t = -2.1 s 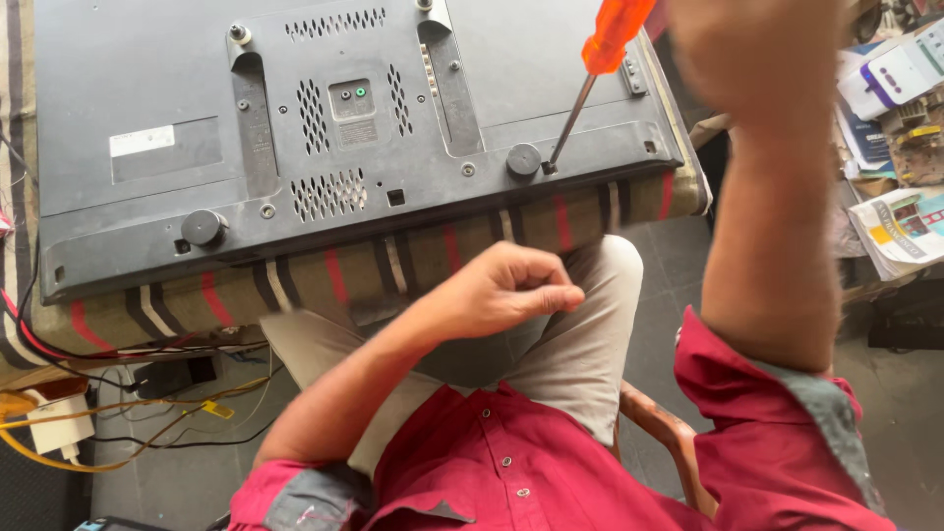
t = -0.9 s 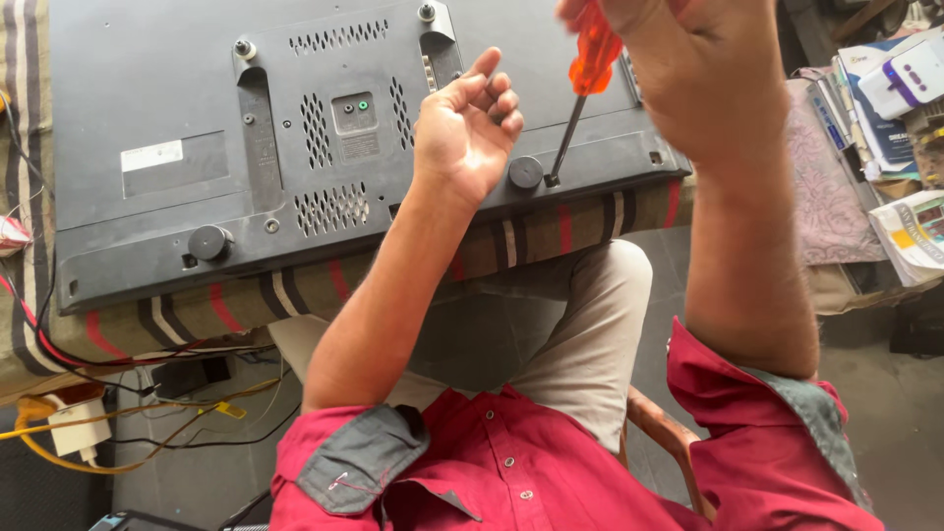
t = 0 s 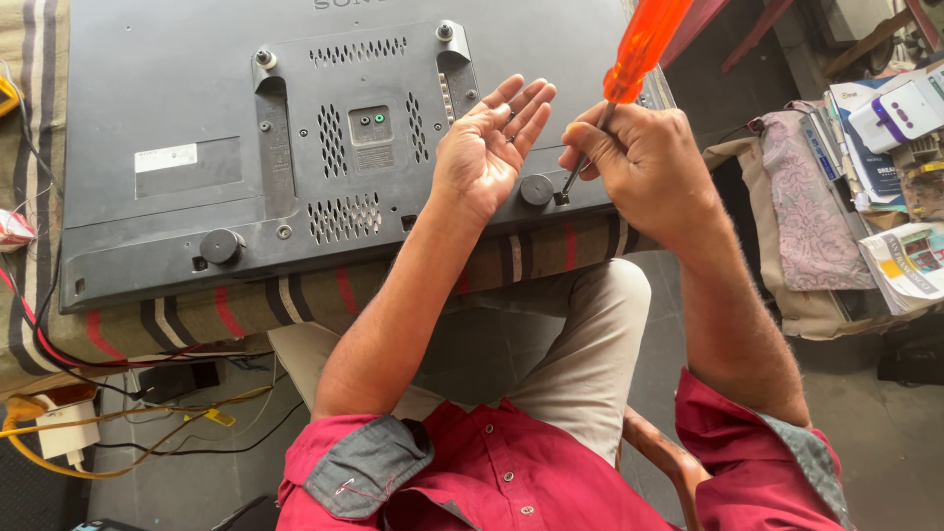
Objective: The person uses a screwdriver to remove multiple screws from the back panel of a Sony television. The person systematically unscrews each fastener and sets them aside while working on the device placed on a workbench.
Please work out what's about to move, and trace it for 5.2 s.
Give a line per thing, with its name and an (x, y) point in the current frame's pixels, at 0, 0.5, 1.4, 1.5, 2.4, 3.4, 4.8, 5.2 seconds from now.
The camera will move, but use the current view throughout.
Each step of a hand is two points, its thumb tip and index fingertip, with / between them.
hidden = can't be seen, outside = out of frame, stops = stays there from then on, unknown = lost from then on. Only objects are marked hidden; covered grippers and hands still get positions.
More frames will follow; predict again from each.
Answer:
orange-handled screwdriver: (618, 97) outside outside outside (805, 19) (767, 93) (758, 93) (756, 95)
small dark screw: hidden hidden (550, 99) (552, 103) (640, 136) hidden hidden hidden
left hand: (500, 108)/(518, 81) (513, 105)/(522, 91) (536, 105)/(555, 93) (540, 106)/(557, 95) (537, 103)/(561, 97) (689, 166)/(691, 156) (697, 164)/(684, 162) (697, 165)/(681, 165)
right hand: (572, 129)/(569, 140) (656, 18)/(638, 25) outside/(618, 7) outside/(619, 8) (734, 41)/(726, 64) (712, 115)/(714, 122) stops

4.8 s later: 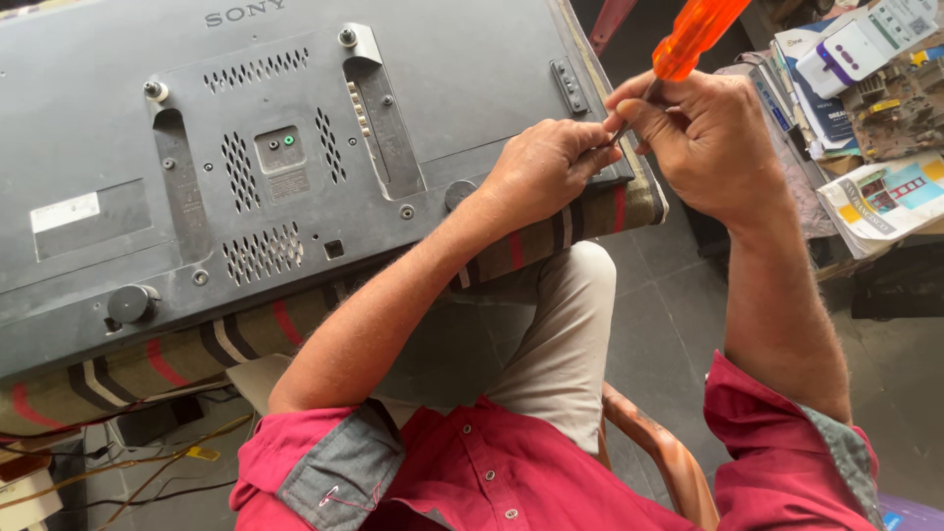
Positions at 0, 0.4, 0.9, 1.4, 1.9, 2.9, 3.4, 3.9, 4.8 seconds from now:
left hand: (621, 151)/(612, 149) (622, 151)/(610, 151) (622, 152)/(613, 148) (619, 155)/(608, 156) (622, 154)/(602, 165) (620, 154)/(611, 160) (618, 157)/(606, 162) (616, 155)/(599, 161) (507, 113)/(522, 75)
right hand: (620, 107)/(621, 110) (620, 100)/(623, 102) (622, 93)/(627, 100) (619, 96)/(616, 94) (679, 82)/(672, 32) (658, 65)/(669, 42) (654, 60)/(678, 28) (651, 51)/(661, 34) (643, 72)/(637, 92)

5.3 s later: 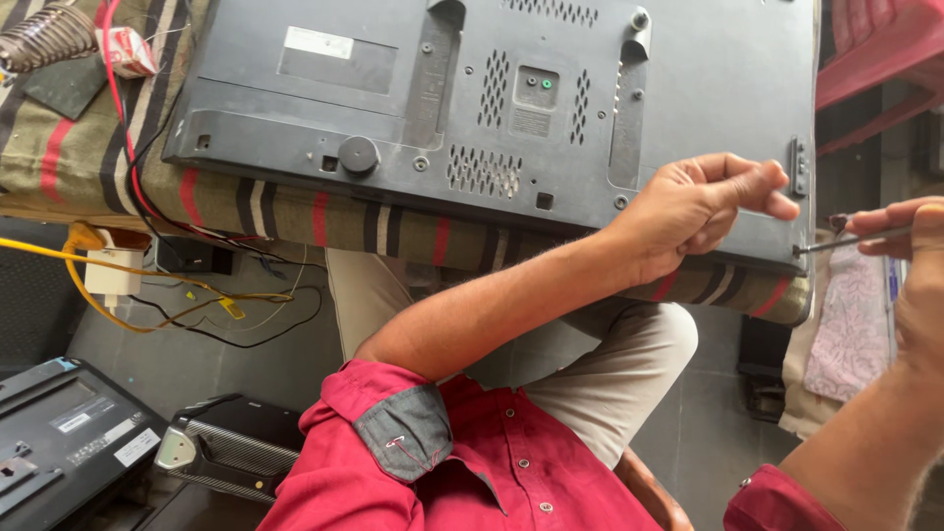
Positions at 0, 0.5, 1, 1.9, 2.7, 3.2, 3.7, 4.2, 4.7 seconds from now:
orange-handled screwdriver: (917, 229) (793, 138) (511, 64) (330, 90) (156, 25) (136, 32) (112, 13) (127, 14) (99, 35)
small dark screw: hidden (620, 159) (348, 170) (233, 165) (124, 153) (123, 155) hidden hidden hidden
left hand: (766, 167)/(777, 187) (590, 151)/(614, 159) (330, 161)/(365, 162) (234, 163)/(270, 156) (144, 136)/(159, 115) (157, 137)/(176, 118) (173, 123)/(181, 103) (198, 119)/(206, 102) (203, 125)/(217, 108)
right hand: (933, 212)/(887, 234) (826, 134)/(781, 142) (451, 82)/(450, 90) (272, 112)/(265, 114) (126, 71)/(137, 82) (106, 76)/(122, 82) (81, 70)/(98, 78) (108, 70)/(135, 75) (94, 93)/(97, 101)

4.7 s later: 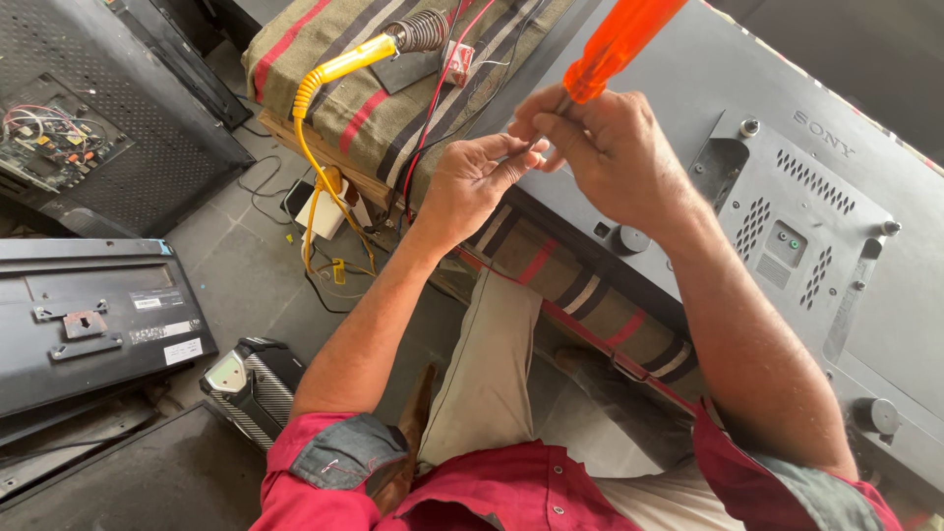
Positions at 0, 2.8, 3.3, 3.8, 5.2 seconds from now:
left hand: (533, 158)/(542, 148) (452, 116)/(464, 89) (460, 86)/(476, 98) (482, 101)/(488, 89) (497, 118)/(512, 121)
right hand: (540, 124)/(526, 126) outside outside outside (591, 2)/(589, 11)

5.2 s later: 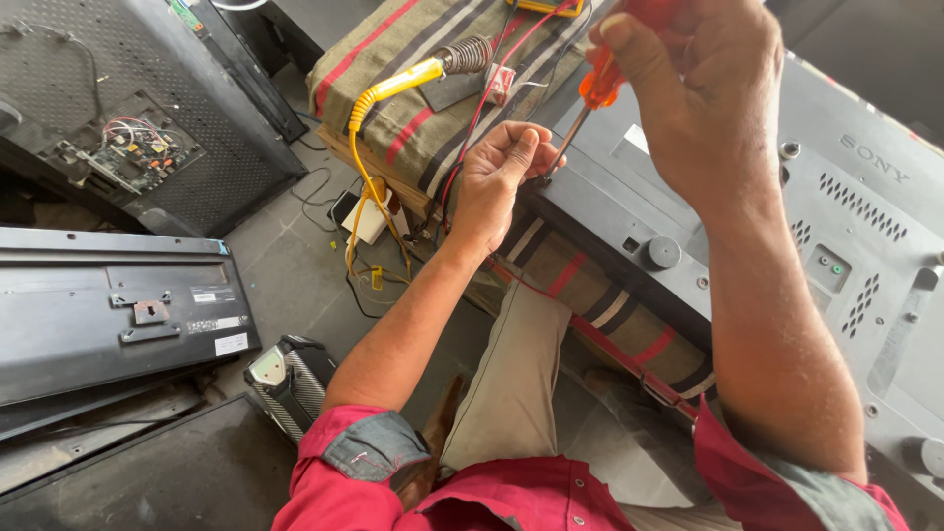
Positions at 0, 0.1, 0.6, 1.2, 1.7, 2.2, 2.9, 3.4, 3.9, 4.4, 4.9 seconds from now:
orange-handled screwdriver: (594, 99) (596, 98) (678, 39) (824, 10) (849, 22) (879, 32) outside (924, 98) (915, 97) (887, 103) (847, 123)
small dark screw: hidden hidden hidden (595, 128) (611, 143) (659, 157) (786, 169) (780, 175) (776, 176) (756, 189) (759, 189)
left hand: (533, 135)/(546, 138) (532, 135)/(545, 137) (538, 134)/(545, 128) (572, 144)/(585, 139) (586, 142)/(601, 144) (645, 147)/(654, 162) (749, 160)/(755, 145) (702, 211)/(741, 160) (699, 217)/(736, 152) stops
right hand: (618, 31)/(618, 39) (608, 44)/(615, 35) (674, 18)/outside (821, 4)/outside (836, 20)/(817, 7) (793, 62)/(764, 75) (857, 117)/(853, 116) (844, 127)/(838, 127) (838, 127)/(833, 128) (820, 135)/(817, 134) (796, 143)/(800, 153)

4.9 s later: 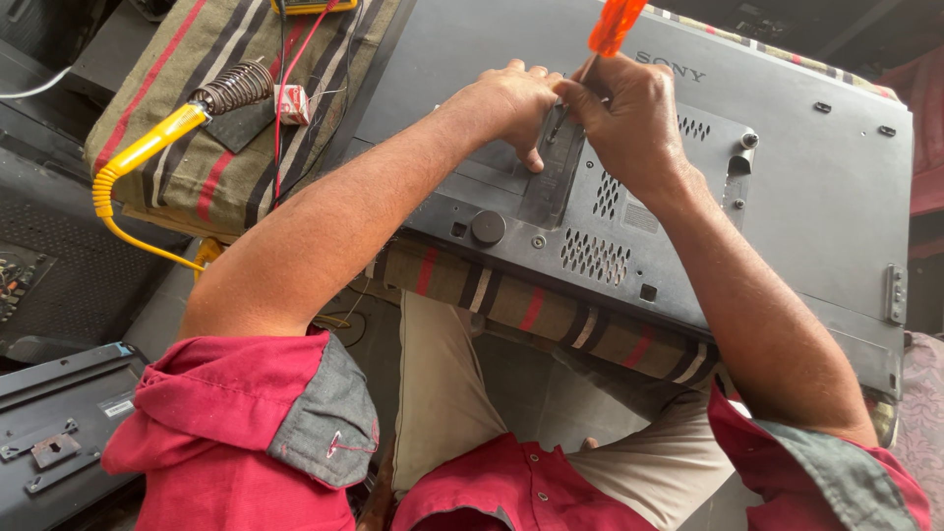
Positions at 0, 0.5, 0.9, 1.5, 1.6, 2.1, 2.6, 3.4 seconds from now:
orange-handled screwdriver: (599, 52) (611, 54) (606, 53) (607, 51) (614, 60) (614, 61) (622, 54) (607, 49)
left hand: (533, 177)/(552, 94) (533, 175)/(551, 91) (536, 173)/(556, 95) (537, 176)/(554, 97) (536, 176)/(549, 100) (538, 175)/(559, 96) (536, 176)/(549, 124) (537, 175)/(547, 129)
right hand: (564, 85)/(574, 92) (573, 84)/(574, 95) (570, 89)/(567, 96) (562, 91)/(562, 81) (561, 100)/(551, 96) (561, 99)/(562, 89) (563, 95)/(559, 99) (562, 84)/(562, 91)

